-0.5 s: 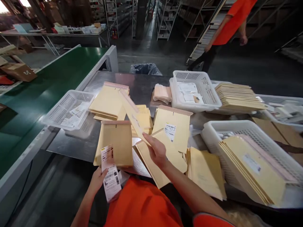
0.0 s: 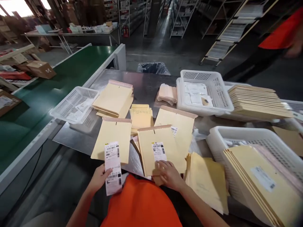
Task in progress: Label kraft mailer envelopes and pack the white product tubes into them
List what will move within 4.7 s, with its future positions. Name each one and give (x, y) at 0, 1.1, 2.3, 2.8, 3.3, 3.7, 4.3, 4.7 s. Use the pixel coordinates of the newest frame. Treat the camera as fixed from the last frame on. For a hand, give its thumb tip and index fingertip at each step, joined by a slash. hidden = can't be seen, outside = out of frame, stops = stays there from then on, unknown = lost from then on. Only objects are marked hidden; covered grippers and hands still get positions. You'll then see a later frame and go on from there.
kraft mailer envelope: (113, 140) (113, 140) (146, 135) (158, 152) stops
shipping label backing strip: (113, 169) (104, 178) (104, 166) (118, 170) (108, 174) (105, 168) (98, 159) (93, 153)
white shipping label: (112, 154) (114, 145) (150, 139) (161, 158) stops
white shipping label: (114, 181) (108, 170) (105, 150) (125, 156) (109, 161) (112, 144) (112, 147) (116, 140)
white shipping label: hidden (97, 195) (104, 174) (113, 180) (106, 182) (106, 165) (98, 155) (93, 149)
left hand: (113, 167)/(115, 165) (106, 175)/(107, 180) (105, 154)/(106, 157) (118, 163)/(122, 162) (108, 148)/(106, 153) (105, 169)/(107, 173) unknown
right hand: (160, 172)/(154, 167) (118, 133)/(117, 133) (157, 156)/(148, 152) (139, 150)/(136, 144) (108, 150)/(109, 152) (116, 134)/(115, 134) (110, 147)/(113, 137) (116, 150)/(114, 145)

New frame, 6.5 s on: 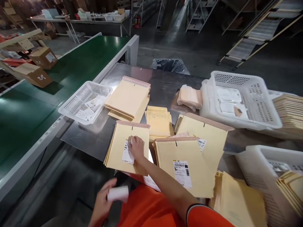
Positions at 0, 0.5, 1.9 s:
kraft mailer envelope: (129, 148) (129, 148) (176, 168)
shipping label backing strip: (118, 194) (121, 172) (165, 187)
white shipping label: (129, 152) (128, 151) (179, 174)
left hand: (118, 190)/(120, 187) (117, 170)/(119, 164) (166, 179)/(164, 176)
right hand: (130, 145)/(129, 139) (125, 160)/(126, 145) (192, 172)/(203, 163)

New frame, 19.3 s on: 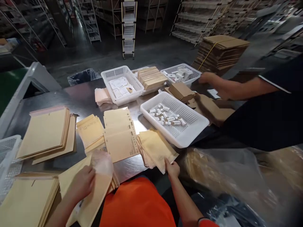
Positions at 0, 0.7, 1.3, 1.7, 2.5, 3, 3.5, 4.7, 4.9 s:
labeled kraft mailer envelope: (88, 189) (82, 193) (84, 196) (85, 194) (88, 186) (84, 193) (82, 187) (79, 189) (85, 184)
cream Sbeauty sachet: (122, 145) (124, 147) (124, 152) (123, 151) (134, 144) (123, 165) (119, 159) hidden hidden
left hand: (91, 176)/(92, 180) (83, 179)/(82, 184) (89, 178)/(89, 182) (91, 175)/(91, 180) (91, 177)/(94, 179) (95, 178)/(102, 176) (103, 191)/(103, 193) (104, 175)/(107, 178) (103, 175)/(107, 176)
right hand: (166, 157)/(168, 161) (115, 150)/(115, 147) (129, 144)/(134, 138) (128, 147)/(133, 139) (140, 141)/(142, 135) (122, 151)/(118, 144) (118, 147)/(118, 143) (97, 169)/(94, 176) (101, 172)/(101, 174)

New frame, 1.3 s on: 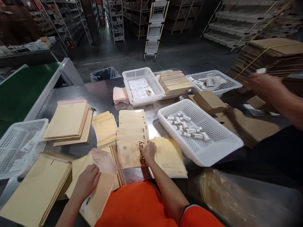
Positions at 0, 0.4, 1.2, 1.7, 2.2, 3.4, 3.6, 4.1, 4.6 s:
labeled kraft mailer envelope: (93, 187) (94, 186) (98, 178) (92, 184) (92, 177) (89, 179) (94, 175) (95, 172) (95, 172)
cream Sbeauty sachet: (133, 154) (132, 153) (147, 149) (133, 168) (128, 160) hidden hidden hidden hidden
pink adhesive liner strip: hidden hidden hidden hidden hidden (113, 160) (113, 160) (112, 159) (147, 122)
left hand: (99, 171)/(99, 175) (102, 169)/(101, 173) (102, 171)/(104, 174) (104, 173)/(111, 172) (111, 188)/(110, 189) (114, 173)/(116, 177) (112, 172)/(116, 174) (109, 174)/(105, 160) (110, 173)/(108, 160)
right hand: (141, 147)/(146, 143) (138, 150)/(145, 144) (155, 148)/(158, 142) (136, 154)/(132, 146) (131, 148)/(131, 145) (108, 165)/(104, 170) (110, 168)/(110, 170) (122, 180)/(121, 177) (145, 137)/(142, 140)

